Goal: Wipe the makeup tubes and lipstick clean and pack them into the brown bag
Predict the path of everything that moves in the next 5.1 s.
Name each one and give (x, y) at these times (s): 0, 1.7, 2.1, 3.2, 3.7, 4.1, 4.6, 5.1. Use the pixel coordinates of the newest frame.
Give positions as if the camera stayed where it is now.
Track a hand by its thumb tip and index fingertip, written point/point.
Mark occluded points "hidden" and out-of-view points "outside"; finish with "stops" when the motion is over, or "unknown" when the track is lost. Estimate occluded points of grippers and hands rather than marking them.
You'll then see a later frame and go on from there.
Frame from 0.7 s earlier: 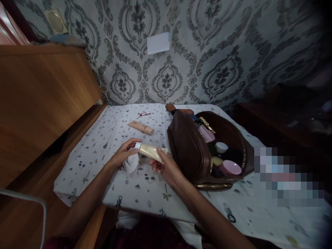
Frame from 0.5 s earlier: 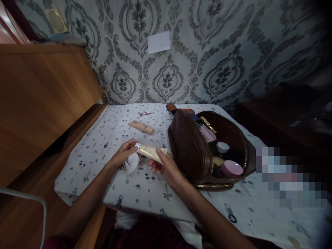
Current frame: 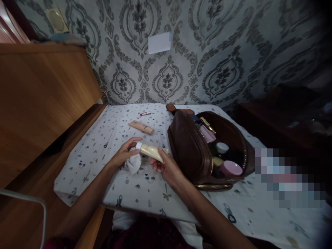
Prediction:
cream makeup tube with white cap: (150, 151) (150, 152) (149, 152) (139, 156) (146, 165) (144, 174) (138, 169) (143, 170)
white wipe: (134, 163) (134, 164) (134, 164) (128, 158) (144, 156) (143, 162) (131, 150) (136, 154)
left hand: (140, 150)/(141, 141) (141, 151)/(142, 143) (141, 151)/(140, 146) (131, 139)/(132, 143) (138, 148)/(140, 138) (141, 150)/(144, 154) (136, 135)/(137, 140) (136, 143)/(134, 157)

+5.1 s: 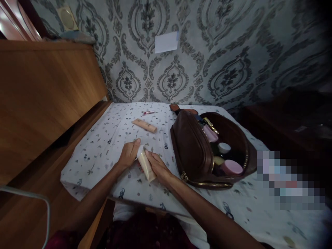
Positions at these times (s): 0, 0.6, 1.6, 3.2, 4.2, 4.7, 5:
cream makeup tube with white cap: (146, 165) (141, 163) (142, 156) (150, 135) (234, 106) (210, 109) (203, 111)
white wipe: (140, 150) (141, 145) (130, 155) hidden hidden (155, 143) (155, 144)
left hand: (139, 139)/(137, 153) (139, 139)/(142, 148) (139, 158)/(135, 161) unknown

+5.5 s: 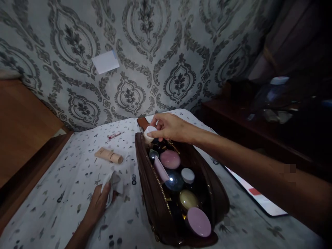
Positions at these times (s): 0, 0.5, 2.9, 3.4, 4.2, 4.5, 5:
white wipe: (113, 187) (113, 186) (96, 214) hidden hidden (70, 237) (93, 224)
red and silver lipstick: (114, 136) (114, 136) hidden hidden (122, 194) (121, 193) (124, 192)
left hand: (111, 179)/(110, 196) (112, 180)/(110, 195) (91, 220)/(101, 204) (81, 238)/(92, 219) (72, 245)/(77, 226) outside/(75, 228) (86, 234)/(97, 220)
right hand: (148, 135)/(151, 130) (148, 144)/(149, 147) (89, 244)/(96, 211) (93, 225)/(92, 224) (106, 220)/(102, 213) (106, 219)/(103, 212) (107, 218)/(104, 215)

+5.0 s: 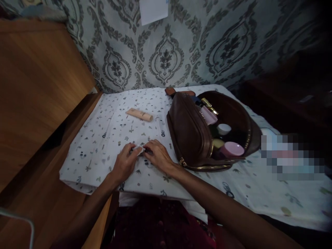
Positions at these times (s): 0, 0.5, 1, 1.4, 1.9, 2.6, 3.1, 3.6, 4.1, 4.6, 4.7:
white wipe: (140, 150) (137, 149) (130, 147) (130, 146) (141, 151) (134, 148) (131, 146) (137, 148) (135, 148) (131, 144) (130, 144)
left hand: (135, 154)/(142, 148) (131, 151)/(139, 147) (125, 146)/(132, 142) (127, 146)/(132, 142) (137, 154)/(145, 148) (133, 150)/(137, 145) (129, 146)/(134, 142) (134, 149)/(139, 144) (131, 149)/(137, 144) (128, 145)/(133, 141) (128, 145)/(133, 141)

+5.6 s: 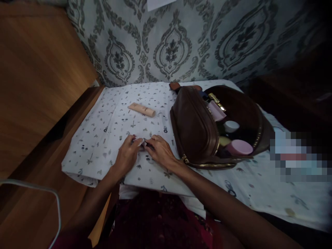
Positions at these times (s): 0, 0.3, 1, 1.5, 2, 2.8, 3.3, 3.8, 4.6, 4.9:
white wipe: (141, 143) (133, 138) (133, 139) (143, 145) (133, 138) (145, 145) (134, 137) (134, 137) (142, 144) (132, 138)
left hand: (137, 144)/(143, 139) (131, 139)/(136, 134) (131, 139)/(137, 135) (139, 146)/(146, 142) (131, 138)/(136, 135) (143, 146)/(148, 143) (130, 138)/(136, 136) (131, 139)/(137, 136) (139, 145)/(146, 140) (130, 140)/(136, 135)

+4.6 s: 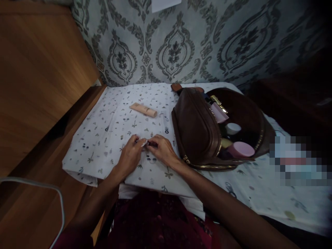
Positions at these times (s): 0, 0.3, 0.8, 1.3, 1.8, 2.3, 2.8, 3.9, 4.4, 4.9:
white wipe: (144, 144) (134, 138) (134, 138) (145, 145) (136, 136) (146, 144) (135, 135) (140, 138) (137, 134) (147, 143)
left hand: (141, 145)/(147, 141) (132, 139)/(138, 135) (132, 140)/(138, 135) (142, 145)/(148, 141) (134, 136)/(139, 133) (144, 144)/(150, 140) (134, 135)/(139, 132) (138, 140)/(144, 135) (136, 135)/(140, 131) (145, 143)/(151, 139)

